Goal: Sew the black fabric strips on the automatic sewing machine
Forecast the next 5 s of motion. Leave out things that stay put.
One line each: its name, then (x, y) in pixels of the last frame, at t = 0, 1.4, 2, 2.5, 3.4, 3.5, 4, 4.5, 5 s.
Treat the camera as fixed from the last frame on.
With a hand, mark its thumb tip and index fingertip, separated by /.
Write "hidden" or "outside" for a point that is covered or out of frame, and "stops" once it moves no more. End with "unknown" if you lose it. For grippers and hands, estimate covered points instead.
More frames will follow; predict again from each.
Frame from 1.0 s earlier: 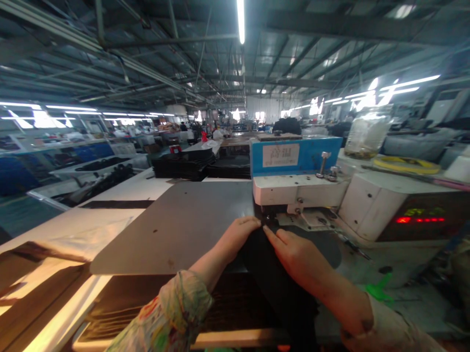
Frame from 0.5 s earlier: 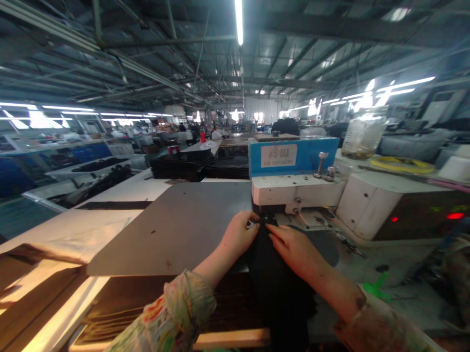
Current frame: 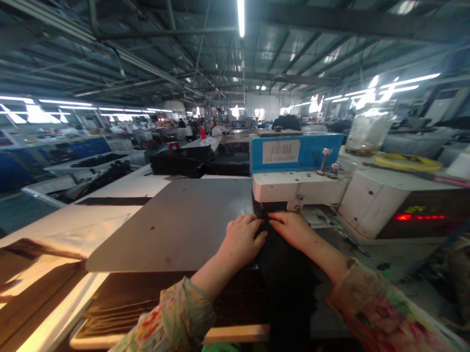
black fabric strip: (286, 279) (287, 274) (284, 265) (279, 254) (272, 237) (271, 234) (263, 215) (248, 203) (243, 195)

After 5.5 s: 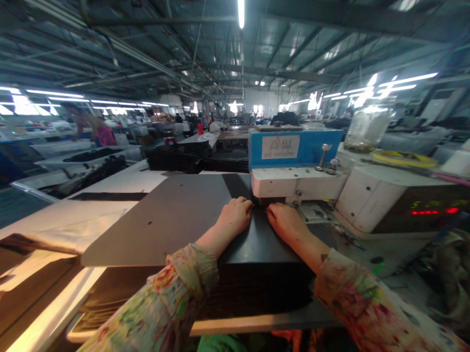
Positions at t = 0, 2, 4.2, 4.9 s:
black fabric strip: hidden (234, 316) (314, 288) (284, 276)
left hand: (250, 209)/(253, 207) (180, 296)/(181, 304) (253, 315)/(259, 282) (266, 224)/(265, 219)

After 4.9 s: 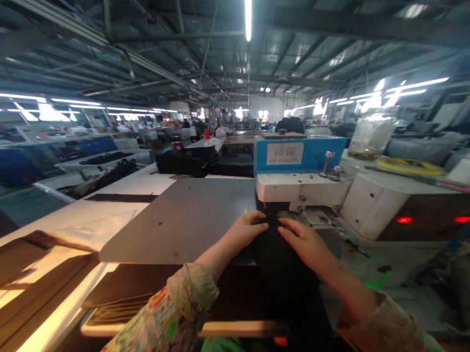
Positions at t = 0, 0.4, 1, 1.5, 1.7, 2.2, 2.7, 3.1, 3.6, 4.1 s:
black fabric strip: (288, 279) (287, 277) (284, 279) (288, 279) (291, 279) (296, 277) (294, 275) (293, 275) (290, 269) (285, 259)
left hand: (271, 227)/(270, 223) (269, 222)/(271, 226) (266, 222)/(271, 226) (265, 226)/(268, 223) (270, 230)/(271, 225) (273, 235)/(269, 222) stops
right hand: (281, 228)/(277, 221) (279, 231)/(272, 220) (285, 241)/(268, 226) (277, 228)/(268, 224) (276, 221)/(269, 217) (274, 218)/(268, 215) stops

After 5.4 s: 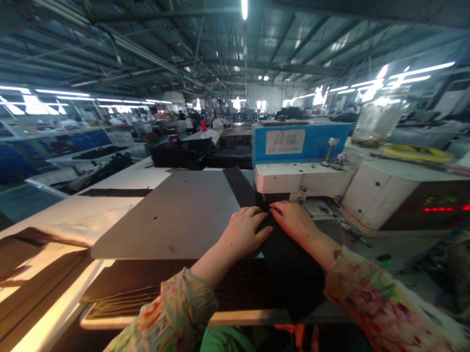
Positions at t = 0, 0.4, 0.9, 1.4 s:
black fabric strip: (271, 221) (262, 206) (248, 196) (242, 187)

